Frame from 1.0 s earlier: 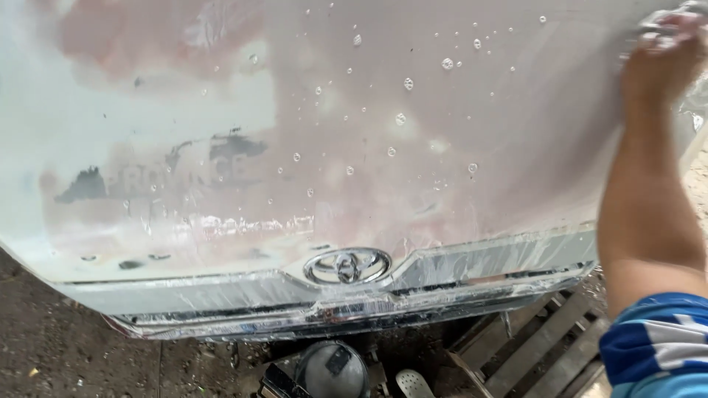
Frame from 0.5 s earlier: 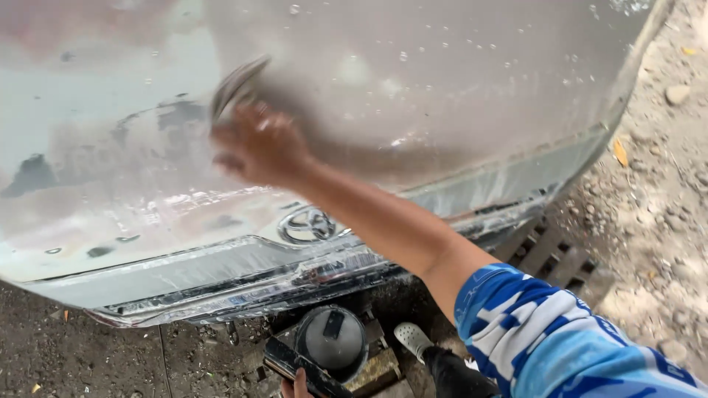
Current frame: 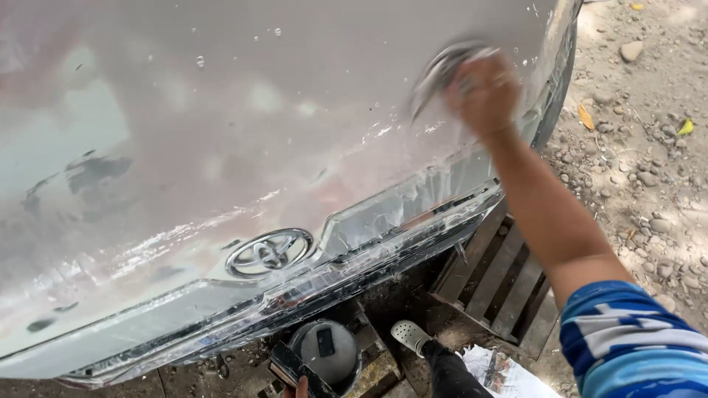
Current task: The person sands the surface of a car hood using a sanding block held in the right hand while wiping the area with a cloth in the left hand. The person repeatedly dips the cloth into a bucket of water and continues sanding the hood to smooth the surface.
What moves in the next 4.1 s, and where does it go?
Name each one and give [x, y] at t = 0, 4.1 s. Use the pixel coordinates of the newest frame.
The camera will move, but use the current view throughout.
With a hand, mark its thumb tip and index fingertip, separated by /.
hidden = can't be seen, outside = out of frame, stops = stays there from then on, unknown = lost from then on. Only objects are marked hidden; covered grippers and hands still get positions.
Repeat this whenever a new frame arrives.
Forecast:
grey cloth rag: [451, 66] [478, 32]
long brown sanding block with sandpaper: [299, 373] outside
left hand: [299, 362]/[290, 359] [389, 385]/[370, 385]
right hand: [465, 73]/[469, 70] [489, 33]/[483, 1]

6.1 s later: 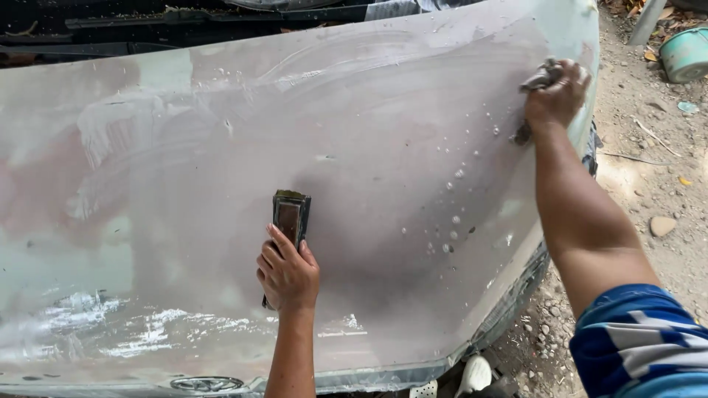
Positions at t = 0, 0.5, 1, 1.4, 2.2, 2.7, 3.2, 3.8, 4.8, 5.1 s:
grey cloth rag: [540, 86] [294, 150] [532, 34] [543, 32] [542, 36] [547, 36] [542, 35] [540, 36] [548, 37] [552, 36]
long brown sanding block with sandpaper: [285, 241] [288, 238] [381, 209] [448, 125] [446, 95] [452, 118] [467, 138] [477, 159] [442, 107] [482, 167]
left hand: [301, 242]/[268, 225] [300, 241]/[267, 228] [396, 223]/[371, 194] [460, 139]/[444, 102] [466, 110]/[448, 79] [466, 126]/[444, 97] [483, 145]/[462, 116] [486, 165]/[469, 128] [459, 112]/[442, 81] [489, 168]/[472, 132]
right hand: [546, 64]/[545, 65] [284, 151]/[265, 140] [536, 44]/[531, 30] [550, 47]/[543, 35] [551, 57]/[543, 42] [553, 55]/[548, 38] [554, 55]/[545, 41] [548, 52]/[543, 36] [556, 53]/[552, 39] [560, 55]/[554, 41]

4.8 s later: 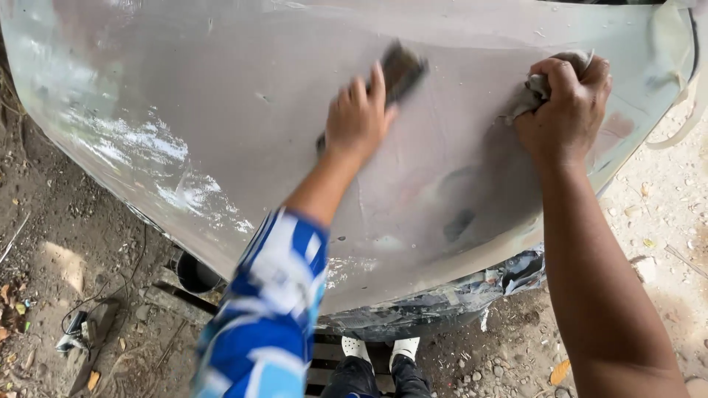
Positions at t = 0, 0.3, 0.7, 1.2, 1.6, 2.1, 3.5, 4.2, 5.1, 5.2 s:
grey cloth rag: [544, 82] [548, 83] [544, 83] [547, 85] [542, 80] [544, 82] [543, 87] [546, 83] [598, 89] [600, 84]
long brown sanding block with sandpaper: [374, 99] [375, 182] [380, 168] [373, 169] [376, 171] [376, 173] [350, 151] [374, 123] [425, 126] [418, 176]
left hand: [398, 116]/[380, 71] [389, 188]/[377, 142] [393, 180]/[379, 131] [387, 184]/[377, 136] [388, 178]/[375, 131] [390, 181]/[373, 134] [364, 158]/[348, 111] [395, 145]/[377, 98] [441, 145]/[426, 96] [431, 183]/[423, 132]
right hand: [548, 107]/[542, 85] [550, 112]/[543, 90] [554, 107]/[545, 89] [548, 100]/[546, 91] [551, 109]/[543, 91] [548, 106]/[544, 88] [554, 113]/[545, 92] [552, 109]/[546, 90] [604, 97]/[602, 81] [599, 102]/[598, 84]

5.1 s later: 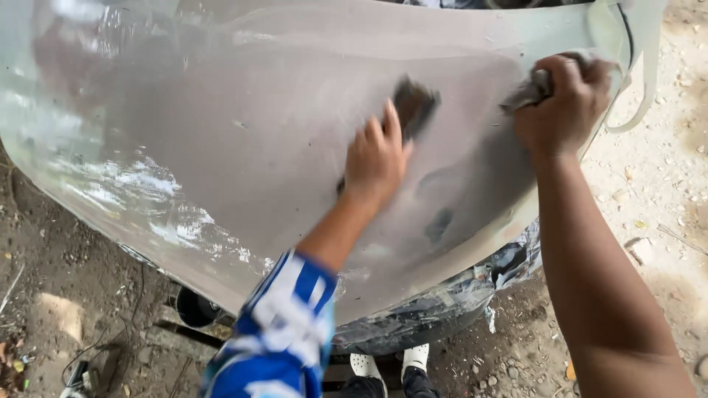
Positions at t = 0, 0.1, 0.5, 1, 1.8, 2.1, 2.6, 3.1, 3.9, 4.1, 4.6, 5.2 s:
grey cloth rag: [542, 84] [543, 79] [546, 79] [542, 84] [546, 87] [546, 86] [546, 81] [544, 80] [548, 79] [546, 83] [544, 85] [579, 95]
long brown sanding block with sandpaper: [389, 135] [389, 183] [402, 163] [395, 183] [387, 150] [349, 106] [377, 104] [402, 129] [384, 89] [394, 169] [403, 178] [451, 71]
left hand: [408, 152]/[386, 108] [403, 188]/[388, 141] [415, 177]/[403, 129] [410, 192]/[392, 146] [407, 162]/[381, 122] [378, 121]/[350, 85] [402, 124]/[376, 82] [422, 149]/[403, 103] [408, 113]/[383, 69] [407, 177]/[395, 128] [417, 194]/[418, 144] [466, 86]/[462, 32]
right hand: [548, 91]/[543, 76] [545, 96]/[540, 80] [547, 93]/[541, 80] [552, 102]/[545, 89] [550, 102]/[545, 90] [550, 103]/[544, 91] [550, 96]/[542, 88] [548, 96]/[540, 86] [549, 97]/[540, 87] [548, 97]/[541, 85] [544, 99]/[540, 86] [583, 89]/[590, 71]

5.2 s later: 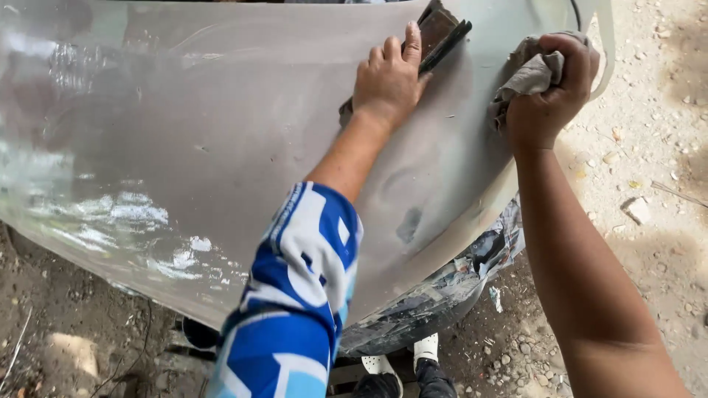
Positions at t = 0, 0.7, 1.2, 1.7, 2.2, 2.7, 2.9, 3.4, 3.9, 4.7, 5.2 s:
grey cloth rag: [533, 73] [550, 73] [517, 60] [498, 85] [312, 113] [310, 91] stops
long brown sanding block with sandpaper: [407, 62] [396, 190] [365, 174] [360, 184] [360, 184] [360, 184] [358, 180] [353, 190] [358, 189] [323, 311] [299, 321]
left hand: [426, 74]/[411, 21] [409, 214]/[410, 167] [388, 179]/[357, 138] [343, 227]/[312, 202] [250, 234]/[208, 226] [306, 307]/[266, 285] [276, 280]/[237, 260] [254, 274]/[213, 257] [307, 332]/[274, 302] [260, 329]/[234, 307] [239, 352]/[221, 343]
right hand: [541, 64]/[544, 45] [557, 70]/[601, 31] [500, 76]/[512, 24] [441, 93]/[439, 72] [262, 133]/[267, 109] [342, 169]/[364, 114] [342, 192]/[351, 134] [352, 207]/[340, 171] [368, 208]/[348, 174] [321, 331]/[291, 335] [293, 342]/[263, 338]

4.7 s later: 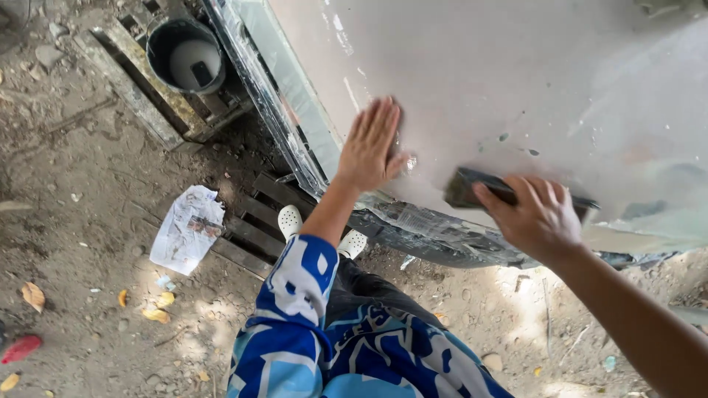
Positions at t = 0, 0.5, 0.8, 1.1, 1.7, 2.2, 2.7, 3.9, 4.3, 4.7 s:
long brown sanding block with sandpaper: [518, 196] [494, 184] [476, 94] [526, 135] [541, 197] [472, 180] [439, 118] [447, 132] [446, 136] [447, 170]
left hand: [409, 149]/[401, 103] [341, 141]/[335, 117] [390, 126]/[350, 105] [458, 166]/[408, 129] [393, 109]/[370, 77] [354, 116]/[355, 89] [415, 148]/[396, 93] [428, 154]/[408, 108] [427, 156]/[412, 114] [439, 179]/[419, 143]
right hand: [492, 207]/[474, 187] [461, 193]/[444, 164] [444, 113]/[437, 63] [504, 151]/[511, 111] [512, 212]/[503, 185] [438, 186]/[418, 166] [426, 148]/[419, 100] [444, 156]/[458, 112] [440, 160]/[458, 118] [450, 185]/[463, 145]

